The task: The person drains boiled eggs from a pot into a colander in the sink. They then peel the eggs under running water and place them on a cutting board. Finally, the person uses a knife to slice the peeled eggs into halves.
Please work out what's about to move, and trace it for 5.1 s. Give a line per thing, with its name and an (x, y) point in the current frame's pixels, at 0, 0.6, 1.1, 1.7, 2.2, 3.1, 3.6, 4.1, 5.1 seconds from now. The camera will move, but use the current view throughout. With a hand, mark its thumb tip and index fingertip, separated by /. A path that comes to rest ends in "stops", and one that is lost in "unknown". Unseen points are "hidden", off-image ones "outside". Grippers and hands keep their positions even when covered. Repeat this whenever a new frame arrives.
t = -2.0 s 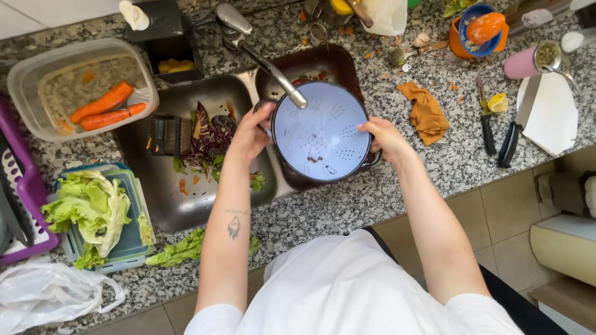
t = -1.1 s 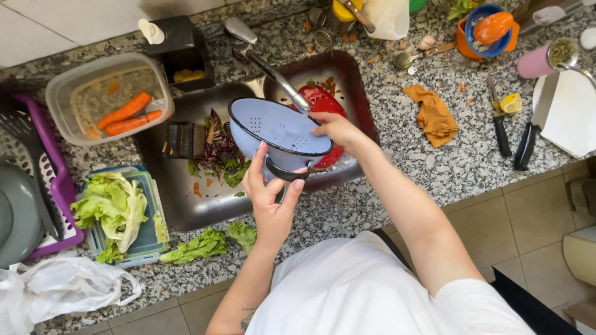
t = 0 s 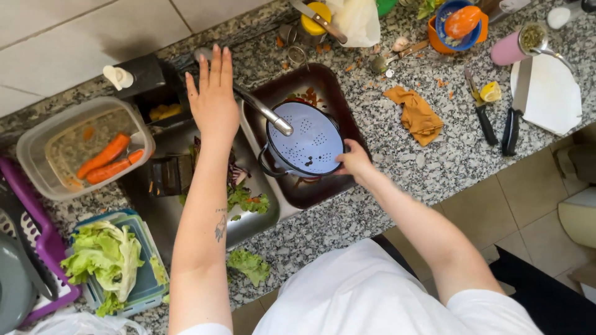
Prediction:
light blue colander: (304, 139) (302, 139) (305, 131) (307, 125) (293, 121) stops
orange cloth: (416, 114) (416, 114) (416, 114) (416, 114) (416, 114) (470, 139) outside outside outside
left hand: (220, 97)/(225, 50) (256, 231)/(253, 215) (254, 273)/(250, 251) (262, 268)/(255, 255) (273, 253)/(272, 237) (486, 129)/(492, 120) outside outside outside
right hand: (336, 159)/(345, 141) (337, 167)/(344, 152) (337, 168)/(347, 157) (338, 154)/(348, 149) (404, 152)/(405, 143) (595, 259)/outside outside outside outside

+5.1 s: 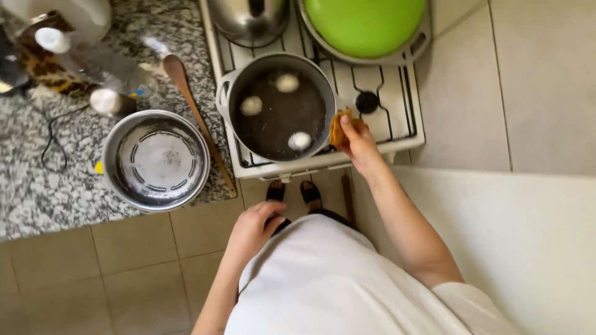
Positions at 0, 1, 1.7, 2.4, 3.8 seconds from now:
orange cloth: (342, 130) (342, 131) (350, 132) (281, 201) outside
grey two-handled pot: (280, 108) (280, 106) (290, 100) (221, 143) outside
white egg: (288, 83) (288, 83) (292, 81) (226, 120) outside
white egg: (251, 105) (251, 105) (261, 100) (186, 140) outside
white egg: (299, 140) (299, 140) (304, 119) (239, 147) outside
left hand: (284, 220)/(286, 209) (291, 178)/(291, 182) (292, 184)/(289, 184) outside outside
right hand: (339, 111)/(344, 116) (334, 120)/(342, 118) (341, 125)/(352, 124) (266, 197)/(269, 189) outside

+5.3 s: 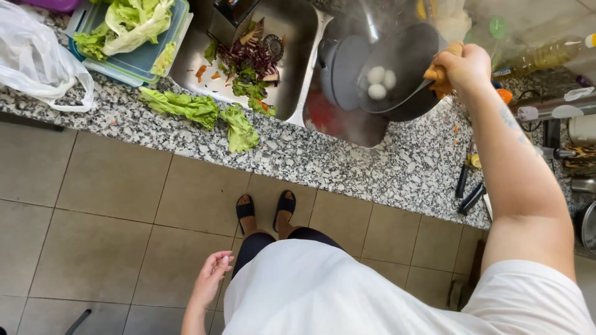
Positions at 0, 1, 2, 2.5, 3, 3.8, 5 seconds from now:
orange cloth: (441, 71) (457, 35) outside outside outside (533, 202) (474, 145)
grey two-handled pot: (400, 73) (396, 47) (574, 318) outside outside hidden hidden
white egg: (376, 74) (335, 75) stops
white egg: (377, 91) (335, 85) stops
white egg: (388, 80) (345, 83) stops
left hand: (226, 259)/(231, 254) (212, 254)/(217, 250) (340, 227)/(326, 229) unknown
right hand: (439, 61)/(443, 61) (412, 42)/(428, 37) outside outside outside (593, 225)/(578, 213) (331, 102)/(330, 110)

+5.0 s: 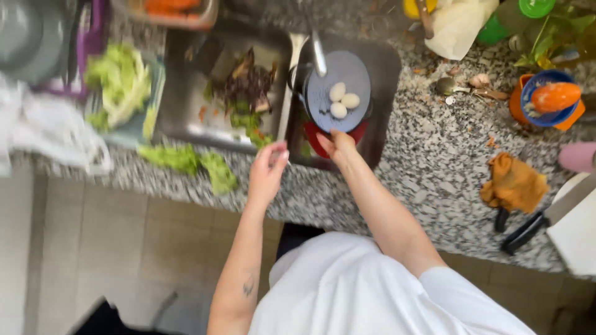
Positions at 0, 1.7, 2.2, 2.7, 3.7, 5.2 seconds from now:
light blue colander: (337, 90) (339, 103) stops
white egg: (337, 92) (337, 92) (337, 92) (337, 92) (325, 106) (332, 95)
left hand: (287, 156)/(282, 148) (289, 152)/(296, 147) (252, 158)/(259, 155) (255, 162)/(262, 158) (294, 153)/(296, 148) (323, 90)/(323, 78)
right hand: (331, 133)/(336, 138) outside unknown

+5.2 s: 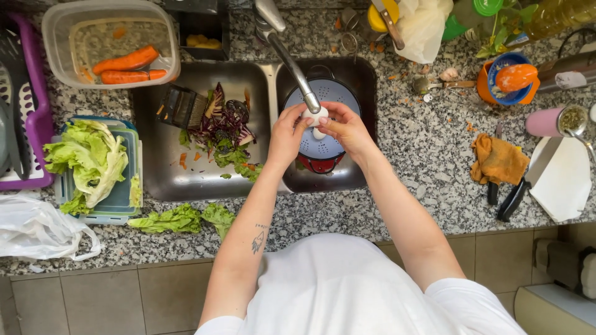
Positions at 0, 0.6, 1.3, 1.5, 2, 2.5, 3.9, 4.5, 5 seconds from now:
white egg: (316, 115) (317, 118) (317, 116) (318, 117) (318, 117) (317, 118) (318, 131) (322, 126) (332, 125)
left hand: (311, 118)/(306, 105) (311, 120)/(307, 107) (308, 112)/(311, 103) (310, 114)/(312, 104) (312, 115)/(314, 105) (310, 115)/(313, 105) (306, 127)/(312, 117) (312, 122)/(313, 115) (321, 123)/(324, 115)
right hand: (319, 120)/(321, 104) (318, 125)/(322, 108) (316, 121)/(319, 106) (317, 121)/(320, 106) (316, 123)/(321, 105) (316, 123)/(321, 105) (323, 131)/(321, 118) (327, 126)/(324, 114) (336, 128)/(333, 114)

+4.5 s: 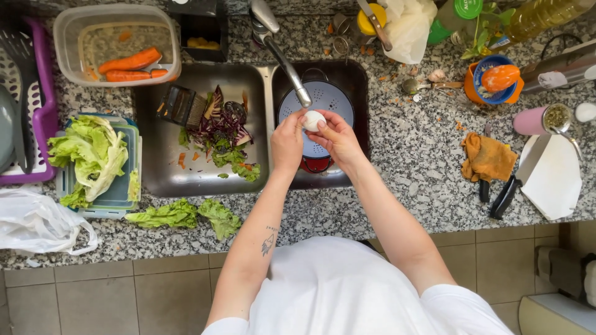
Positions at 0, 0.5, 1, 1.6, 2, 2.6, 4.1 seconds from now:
white egg: (314, 120) (322, 121) (326, 126) (323, 129) (327, 123) (312, 110) (307, 113)
left hand: (304, 117)/(306, 111) (313, 118)/(316, 110) (316, 123)/(322, 116) (307, 125)/(312, 119) (312, 126)/(312, 119) (308, 116)/(299, 104) (303, 116)/(294, 110)
right hand: (319, 121)/(317, 111) (328, 124)/(325, 111) (331, 132)/(329, 115) (322, 140)/(327, 115) (320, 136)/(334, 112) (310, 122)/(315, 99) (307, 123)/(310, 100)

